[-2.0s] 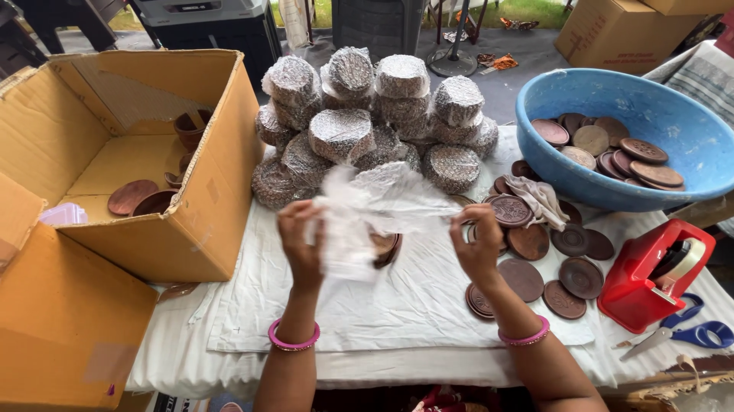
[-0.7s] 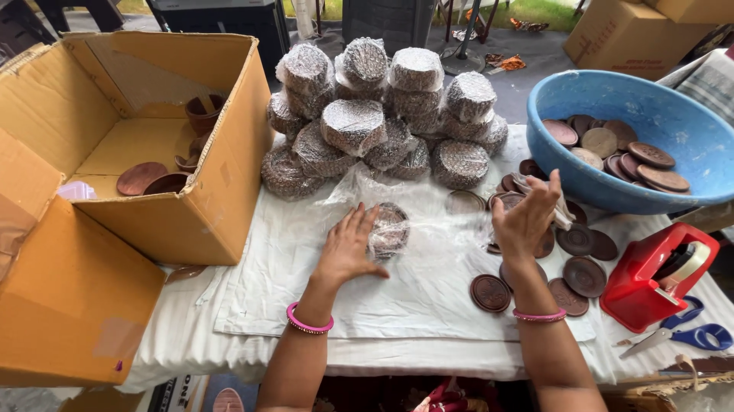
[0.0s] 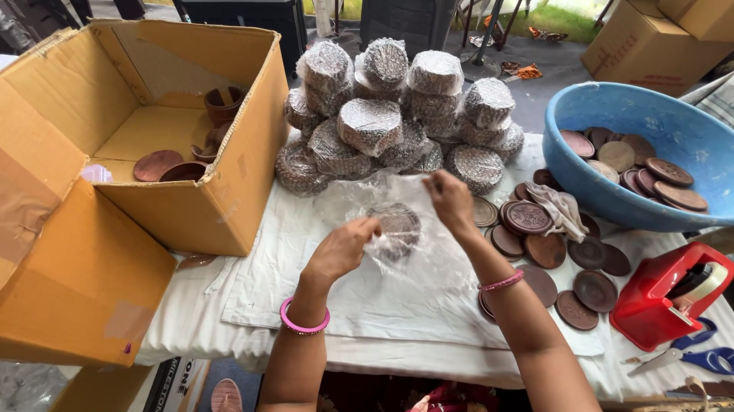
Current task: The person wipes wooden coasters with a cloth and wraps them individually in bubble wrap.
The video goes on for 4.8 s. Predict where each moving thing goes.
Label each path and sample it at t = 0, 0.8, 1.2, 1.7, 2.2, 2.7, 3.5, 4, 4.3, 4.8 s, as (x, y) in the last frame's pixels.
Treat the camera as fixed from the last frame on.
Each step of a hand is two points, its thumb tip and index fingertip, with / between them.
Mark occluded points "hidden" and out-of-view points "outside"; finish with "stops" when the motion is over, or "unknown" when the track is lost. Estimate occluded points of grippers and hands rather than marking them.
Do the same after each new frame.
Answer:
clear bubble wrap sheet: (396, 223) (403, 214) (385, 225) (386, 229) (385, 231) (417, 209) (390, 220) (385, 224) (386, 226) (388, 212)
stack of round wooden coasters: (395, 229) (395, 229) (395, 229) (395, 229) (395, 229) (395, 229) (395, 229) (387, 225) (389, 226) (390, 214)
left hand: (359, 238)/(377, 228) (364, 208)/(350, 182) (327, 195)/(319, 184) (361, 213)/(356, 185) (348, 213)/(343, 198) (370, 265)/(367, 205) (336, 197)/(321, 177) (387, 268)/(366, 189) (379, 263)/(363, 189) (389, 247)/(356, 181)
right hand: (425, 182)/(429, 186) (395, 273)/(381, 265) (408, 283)/(404, 283) (412, 232)/(414, 202) (401, 259)/(411, 240) (486, 200)/(486, 191) (390, 248)/(390, 197) (392, 259)/(399, 191) (398, 263)/(400, 192) (397, 230)/(413, 192)

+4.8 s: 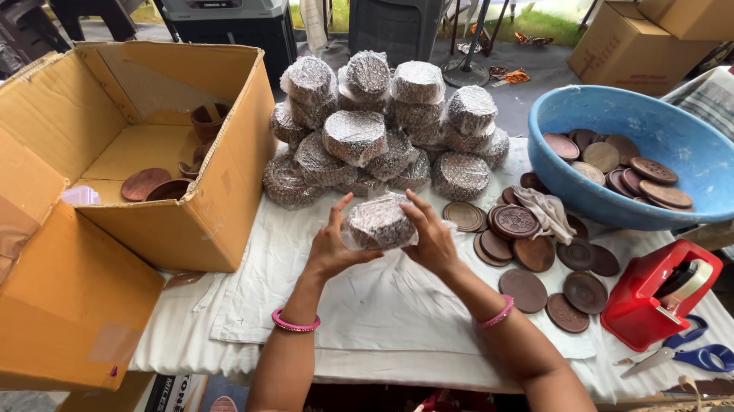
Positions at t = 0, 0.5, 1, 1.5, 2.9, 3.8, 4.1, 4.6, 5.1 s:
clear bubble wrap sheet: (381, 222) (392, 230) (390, 241) (397, 238) (401, 234) (406, 227) (396, 236) (408, 230) (404, 224)
stack of round wooden coasters: (381, 224) (392, 240) (389, 241) (396, 238) (386, 244) (385, 244) (387, 245) (390, 246) (387, 241)
left hand: (382, 257)/(349, 192) (366, 243)/(359, 205) (358, 230)/(345, 204) (337, 210)/(334, 195) (351, 204)/(354, 196) (348, 202)/(340, 212) (337, 228)/(320, 222) (385, 202)/(383, 202) (365, 190)/(371, 190)
right hand: (390, 239)/(405, 202) (398, 239)/(418, 230) (412, 253)/(414, 208) (436, 204)/(426, 203) (376, 267)/(375, 232) (378, 268)/(374, 234) (378, 269)/(374, 234) (381, 277)/(375, 241) (401, 225)/(404, 225)

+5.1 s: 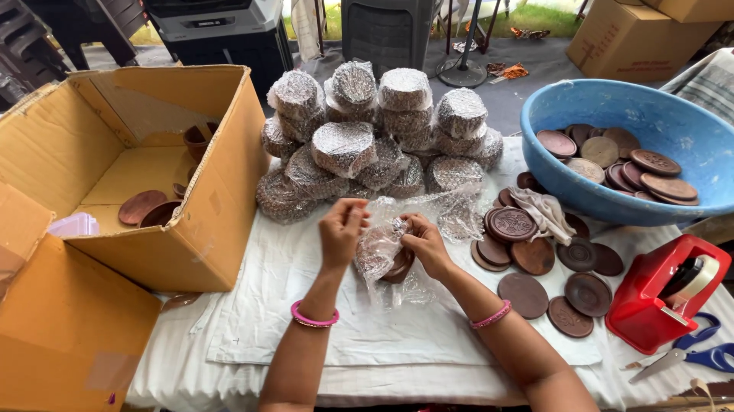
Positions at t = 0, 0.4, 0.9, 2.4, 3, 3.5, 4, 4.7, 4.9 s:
clear bubble wrap sheet: (404, 238) (405, 248) (411, 255) (389, 266) (394, 267) (392, 266) (397, 262) (391, 264) (391, 266)
stack of round wooden coasters: (388, 256) (388, 262) (383, 270) (381, 297) (387, 296) stops
left hand: (362, 207)/(368, 207) (387, 253)/(378, 240) (396, 264)/(396, 233) (363, 280)/(370, 250) (391, 259)/(370, 233) (392, 274)/(387, 268) (400, 276)/(387, 270) (401, 278)/(390, 268) (393, 273)/(391, 269)
right hand: (402, 239)/(404, 238) (410, 240)/(410, 236) (431, 228)/(438, 207) (374, 284)/(382, 255) (386, 259)/(389, 231) (426, 219)/(432, 207) (440, 257)/(438, 258) (418, 260)/(421, 246) (411, 263)/(409, 247)

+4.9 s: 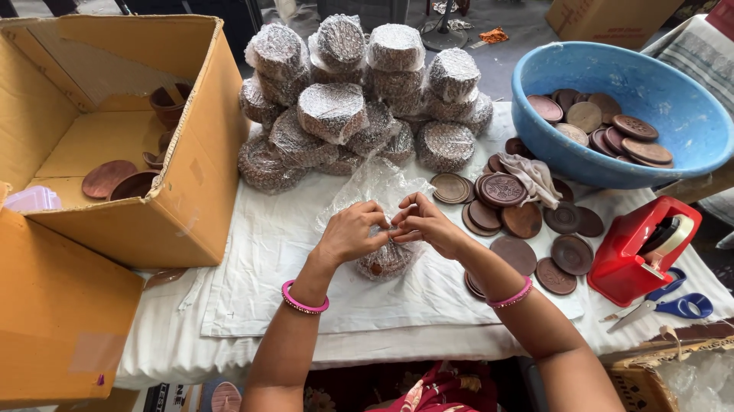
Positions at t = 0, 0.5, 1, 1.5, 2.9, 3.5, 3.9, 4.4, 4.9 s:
clear bubble wrap sheet: (383, 225) (380, 223) (387, 221) (370, 224) (368, 228) (357, 227) (371, 210) (387, 201) (391, 219)
stack of round wooden coasters: (384, 252) (381, 252) (384, 252) (380, 254) (376, 253) (376, 254) (375, 238) (380, 230) (382, 236)
left hand: (386, 232)/(384, 228) (396, 228)/(377, 228) (389, 234)/(379, 228) (369, 227)/(368, 220) (377, 230)/(337, 171) (316, 213)/(295, 242) (367, 187)/(357, 189) (378, 217)/(375, 216) (402, 271)/(378, 228)
right hand: (403, 222)/(401, 207) (402, 227)/(416, 222) (426, 201)/(439, 193) (383, 235)/(380, 229) (385, 238)/(374, 231) (375, 249)/(372, 244) (383, 243)/(367, 234) (386, 245)/(377, 240) (416, 231)/(421, 215)

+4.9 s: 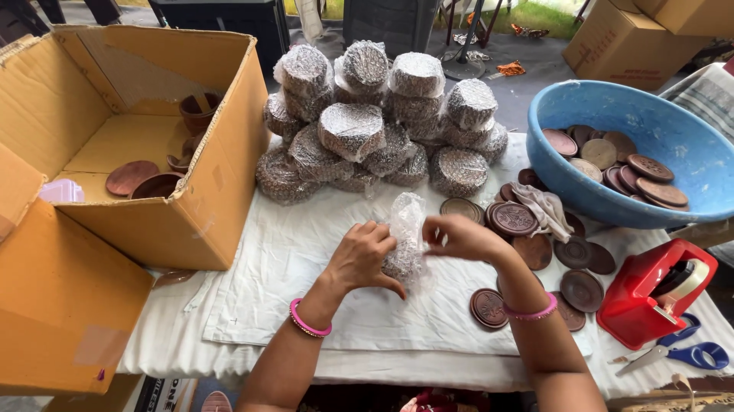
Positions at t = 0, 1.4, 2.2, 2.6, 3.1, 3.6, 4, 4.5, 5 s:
clear bubble wrap sheet: (401, 243) (401, 240) (397, 247) (401, 254) (397, 255) (404, 257) (404, 249) (399, 253) (397, 252)
left hand: (409, 296)/(388, 251) (413, 271)/(393, 248) (405, 264)/(395, 256) (405, 260)/(395, 249) (389, 251)/(389, 241) (399, 293)/(405, 248) (400, 286)/(397, 259) (395, 264)/(404, 250) (406, 266)/(404, 247)
right hand: (425, 257)/(431, 241) (401, 257)/(406, 246) (399, 231)/(393, 217) (402, 243)/(404, 231) (418, 273)/(401, 261) (411, 278)/(408, 270) (404, 314)/(403, 283) (408, 285)/(412, 260) (407, 266)/(411, 256)

